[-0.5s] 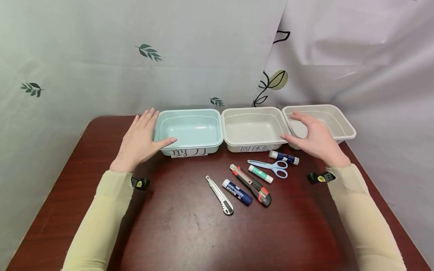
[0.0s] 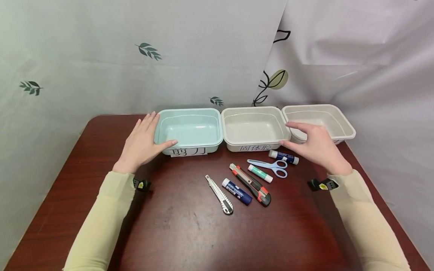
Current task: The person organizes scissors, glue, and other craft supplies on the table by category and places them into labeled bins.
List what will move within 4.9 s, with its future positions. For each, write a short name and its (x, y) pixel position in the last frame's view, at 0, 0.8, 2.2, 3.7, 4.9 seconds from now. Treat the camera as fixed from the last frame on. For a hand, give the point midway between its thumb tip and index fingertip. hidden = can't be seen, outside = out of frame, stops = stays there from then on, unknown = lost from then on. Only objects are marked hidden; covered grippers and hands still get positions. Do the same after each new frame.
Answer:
right hand: (282, 134) (275, 154) (271, 170) (274, 175) (275, 174)

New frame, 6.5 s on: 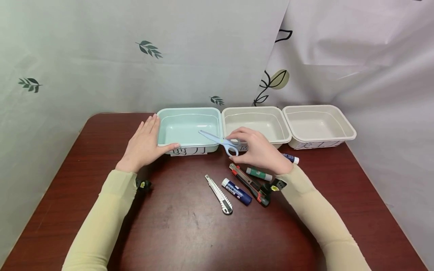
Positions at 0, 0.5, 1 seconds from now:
light blue scissors: (221, 142) (205, 122) (191, 121)
right hand: (225, 149) (207, 128) (194, 125)

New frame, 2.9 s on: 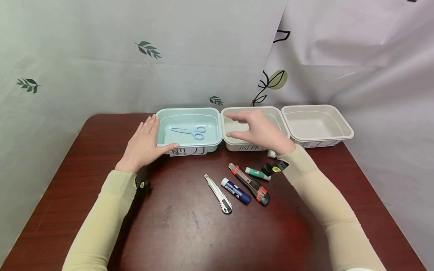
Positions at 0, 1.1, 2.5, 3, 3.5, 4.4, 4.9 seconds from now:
thick dark blue glue stick: (235, 191) (235, 191) (235, 191) (235, 191) (235, 191) (233, 183) (234, 175)
right hand: (223, 125) (229, 178) (224, 189) (225, 188) (225, 188) (224, 180) (226, 171)

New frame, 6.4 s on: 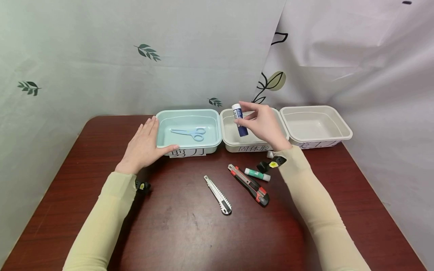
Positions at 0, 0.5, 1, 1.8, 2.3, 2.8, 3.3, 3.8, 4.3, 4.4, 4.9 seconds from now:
thick dark blue glue stick: (239, 120) (239, 121) (245, 132) stops
right hand: (235, 111) (234, 114) (240, 116) (248, 119) (252, 127) (257, 134) (262, 141) (263, 153) (261, 166) (261, 167) (259, 173)

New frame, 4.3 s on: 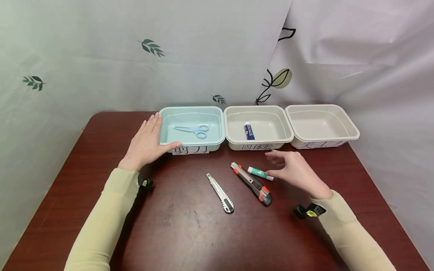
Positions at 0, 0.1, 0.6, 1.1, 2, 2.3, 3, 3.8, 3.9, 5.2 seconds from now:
green and white glue stick: (260, 173) (260, 173) (260, 173) (260, 173) (260, 173) (260, 172) (262, 172) (262, 159) (261, 157) (272, 112)
right hand: (264, 165) (265, 166) (263, 173) (261, 173) (260, 177) (260, 177) (261, 176) (262, 163) (262, 162) (271, 112)

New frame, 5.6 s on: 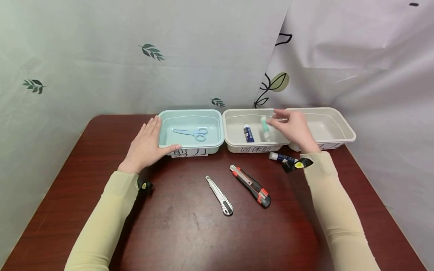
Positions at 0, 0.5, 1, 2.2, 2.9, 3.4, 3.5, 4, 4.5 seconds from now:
green and white glue stick: (265, 127) (256, 134) stops
right hand: (269, 115) (269, 119) (272, 120) (286, 139) (290, 154) (288, 160) stops

